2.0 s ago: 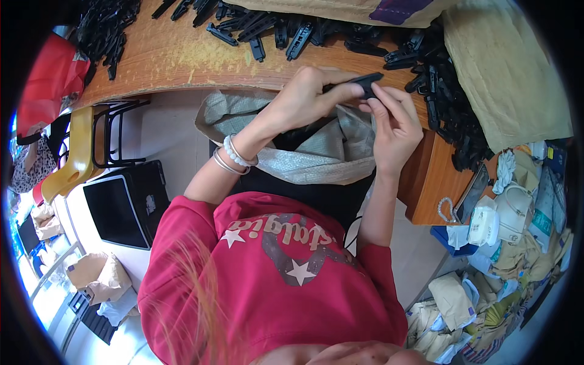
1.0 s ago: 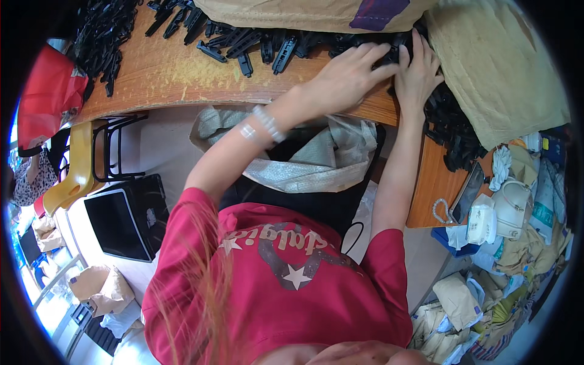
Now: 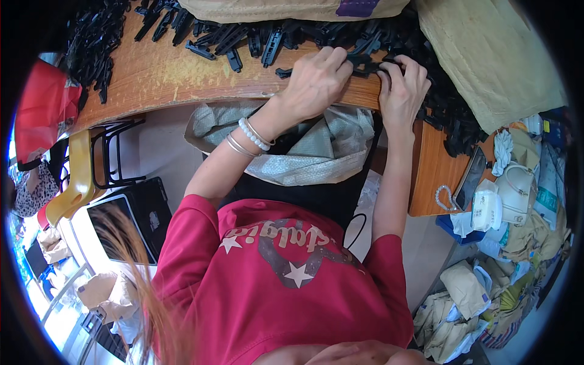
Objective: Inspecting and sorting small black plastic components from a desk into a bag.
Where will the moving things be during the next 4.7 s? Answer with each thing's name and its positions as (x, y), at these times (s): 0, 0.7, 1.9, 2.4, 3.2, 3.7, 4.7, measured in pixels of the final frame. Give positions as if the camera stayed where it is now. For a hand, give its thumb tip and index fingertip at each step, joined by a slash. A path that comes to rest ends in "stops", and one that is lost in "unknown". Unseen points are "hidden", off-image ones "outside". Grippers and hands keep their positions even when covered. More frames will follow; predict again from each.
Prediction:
long black plastic lever: (358, 59) (341, 101) hidden hidden hidden hidden hidden
short black plastic clip base: (387, 68) (335, 120) hidden hidden hidden hidden hidden
long black plastic lever: (286, 73) (286, 73) (312, 66) (336, 87) (340, 113) hidden hidden
short black plastic clip base: hidden (413, 98) (415, 97) (366, 115) (353, 116) hidden hidden
long black plastic lever: hidden (351, 66) (351, 66) (351, 66) (351, 66) (358, 68) (342, 112)
short black plastic clip base: hidden hidden hidden (416, 99) (416, 99) (411, 91) (356, 114)
left hand: (342, 78)/(347, 68) (333, 102)/(339, 94) (301, 75)/(300, 65) (336, 97)/(347, 87) (349, 129)/(356, 104) (345, 70)/(342, 63) (340, 126)/(344, 108)
right hand: (384, 72)/(386, 65) (343, 126)/(348, 111) (413, 99)/(423, 95) (377, 113)/(376, 102) (360, 117)/(368, 104) (405, 93)/(411, 85) (352, 120)/(361, 104)

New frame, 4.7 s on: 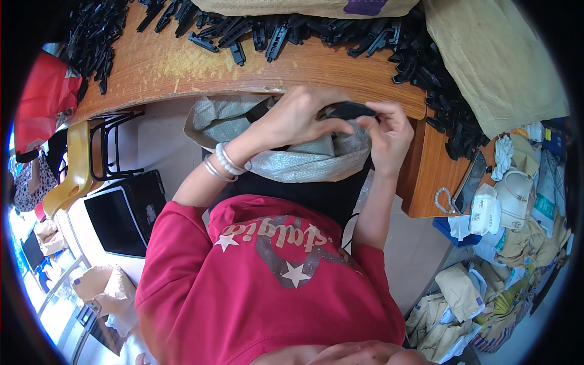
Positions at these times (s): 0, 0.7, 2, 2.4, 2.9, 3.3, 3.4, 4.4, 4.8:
long black plastic lever: (361, 46) (361, 51) (345, 89) hidden hidden hidden hidden hidden hidden
short black plastic clip base: hidden (410, 72) (354, 97) hidden hidden hidden hidden hidden hidden
long black plastic lever: (379, 42) (379, 42) (379, 42) (381, 36) (359, 52) (368, 83) (369, 83) (309, 122) hidden
short black plastic clip base: hidden hidden (403, 81) (392, 81) (401, 86) (359, 100) (361, 99) (311, 127) hidden
left hand: (342, 124)/(347, 106) (357, 70)/(358, 61) (359, 83)/(351, 85) (369, 50)/(372, 46) (361, 49)/(359, 40) (361, 89)/(352, 104) (366, 91)/(354, 108) (309, 137)/(297, 119) (350, 63)/(340, 57)
right hand: (354, 119)/(364, 103) (407, 73)/(418, 63) (382, 94)/(382, 89) (399, 86)/(398, 71) (400, 92)/(404, 79) (372, 108)/(375, 95) (369, 108)/(372, 94) (397, 90)/(401, 80) (408, 74)/(413, 68)

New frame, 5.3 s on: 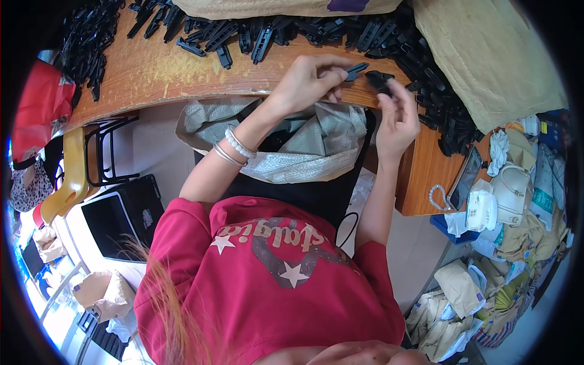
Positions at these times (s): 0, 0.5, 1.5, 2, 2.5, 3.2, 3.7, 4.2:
long black plastic lever: (352, 71) (370, 91) hidden hidden hidden hidden hidden hidden
short black plastic clip base: (383, 87) (365, 104) hidden hidden hidden hidden hidden hidden
short black plastic clip base: (378, 76) (380, 77) (379, 81) (398, 81) (370, 94) (307, 129) hidden hidden
long black plastic lever: hidden hidden hidden (377, 53) (374, 78) (308, 123) hidden hidden
long black plastic lever: hidden hidden hidden hidden hidden (348, 43) (351, 48) (354, 54)
left hand: (343, 70)/(350, 69) (361, 102)/(363, 101) (378, 52)/(360, 56) (359, 50)/(379, 40) (365, 92)/(363, 84) (303, 138)/(300, 121) (354, 46)/(349, 42) (350, 57)/(337, 61)
right hand: (383, 93)/(390, 81) (372, 101)/(371, 96) (379, 81)/(386, 73) (392, 81)/(401, 68) (373, 99)/(375, 85) (366, 92)/(363, 85) (384, 67)/(397, 63) (371, 78)/(382, 63)

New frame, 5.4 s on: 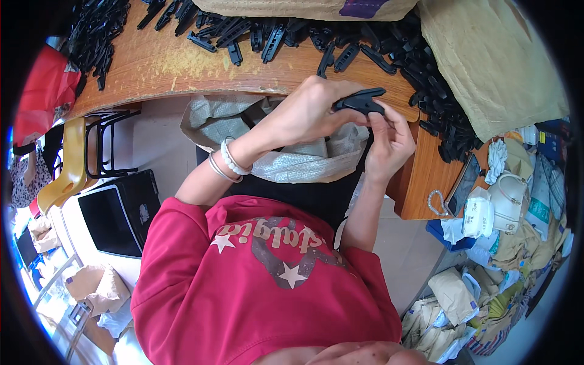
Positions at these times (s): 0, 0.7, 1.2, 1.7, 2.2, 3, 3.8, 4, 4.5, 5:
long black plastic lever: (378, 59) (385, 66) (365, 61) (353, 89) (335, 91) (334, 108) hidden hidden hidden hidden
short black plastic clip base: hidden (413, 100) (385, 98) (351, 101) (340, 106) (342, 117) hidden hidden hidden hidden
long black plastic lever: (347, 57) (347, 57) (347, 57) (347, 57) (347, 57) (347, 57) (350, 56) (346, 57) (337, 61) (321, 74)
short black plastic clip base: hidden hidden hidden hidden hidden hidden (400, 75) (380, 77) (377, 77) (384, 71)
short black plastic clip base: hidden hidden hidden hidden hidden hidden hidden (377, 74) (367, 65) (367, 65)
left hand: (359, 118)/(365, 97) (386, 56)/(371, 60) (383, 67)/(374, 58) (343, 87)/(342, 90) (333, 121)/(332, 94) (326, 129)/(337, 105) (347, 84)/(343, 74) (349, 62)/(347, 45) (325, 61)/(322, 58) (313, 61)/(318, 63)
right hand: (369, 111)/(378, 98) (414, 107)/(413, 91) (390, 106)/(391, 92) (355, 109)/(360, 95) (354, 114)/(358, 99) (344, 116)/(363, 91) (401, 81)/(409, 74) (390, 81)/(395, 72) (386, 75)/(388, 62) (387, 77)/(392, 69)

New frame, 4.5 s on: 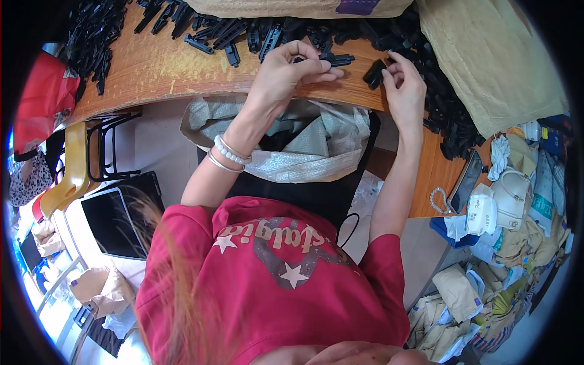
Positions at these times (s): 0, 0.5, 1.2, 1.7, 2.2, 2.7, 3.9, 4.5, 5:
long black plastic lever: (334, 60) (318, 74) (342, 92) (317, 92) hidden hidden hidden hidden hidden
short black plastic clip base: (376, 75) (383, 69) (344, 103) (327, 95) hidden hidden hidden hidden hidden
long black plastic lever: (320, 59) (320, 59) (320, 59) (320, 59) (333, 60) (345, 79) hidden hidden hidden
short black plastic clip base: (371, 72) (371, 72) (371, 72) (371, 72) (379, 75) (345, 88) hidden hidden hidden
long black plastic lever: hidden hidden hidden hidden (359, 47) (359, 47) (363, 39) (336, 66) (358, 86)
short black plastic clip base: hidden hidden (409, 76) (409, 76) (409, 76) (409, 76) (374, 72) (390, 72) (353, 96)
left hand: (322, 60)/(319, 57) (309, 60)/(315, 62) (331, 110)/(343, 87) (315, 80)/(319, 76) (328, 68)/(315, 69) (344, 102)/(344, 81) (358, 58)/(363, 45) (326, 63)/(336, 67) (345, 106)/(353, 80)
right hand: (385, 73)/(387, 59) (386, 74)/(391, 66) (345, 112)/(354, 82) (344, 91)/(349, 76) (373, 76)/(377, 70) (354, 98)/(359, 82) (380, 80)/(382, 69) (390, 81)/(395, 74) (362, 99)/(379, 75)

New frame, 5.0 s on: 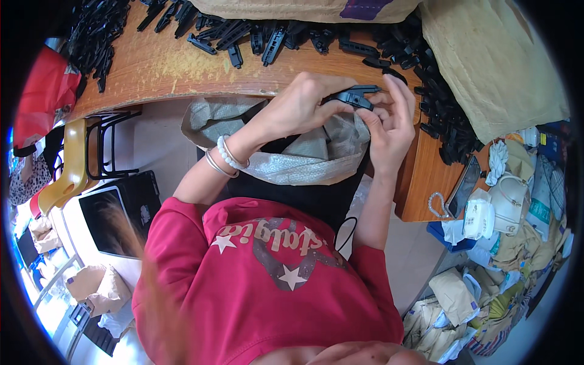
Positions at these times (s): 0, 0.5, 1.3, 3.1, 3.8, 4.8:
long black plastic lever: (360, 89) (347, 90) hidden hidden hidden hidden
long black plastic lever: (359, 48) (359, 48) (341, 72) (304, 126) hidden hidden
short black plastic clip base: (394, 75) (394, 75) (375, 94) (310, 130) hidden hidden
short black plastic clip base: (376, 63) (376, 63) (376, 63) (376, 63) hidden (391, 83)
left hand: (347, 109)/(355, 84) (366, 69)/(348, 84) (364, 73)/(354, 75) (317, 129)/(312, 113) (390, 54)/(403, 36) (370, 57)/(370, 51)
right hand: (364, 102)/(382, 79) (379, 89)/(387, 79) (379, 100)/(376, 84) (358, 101)/(363, 83) (395, 87)/(400, 76) (387, 85)/(392, 77)

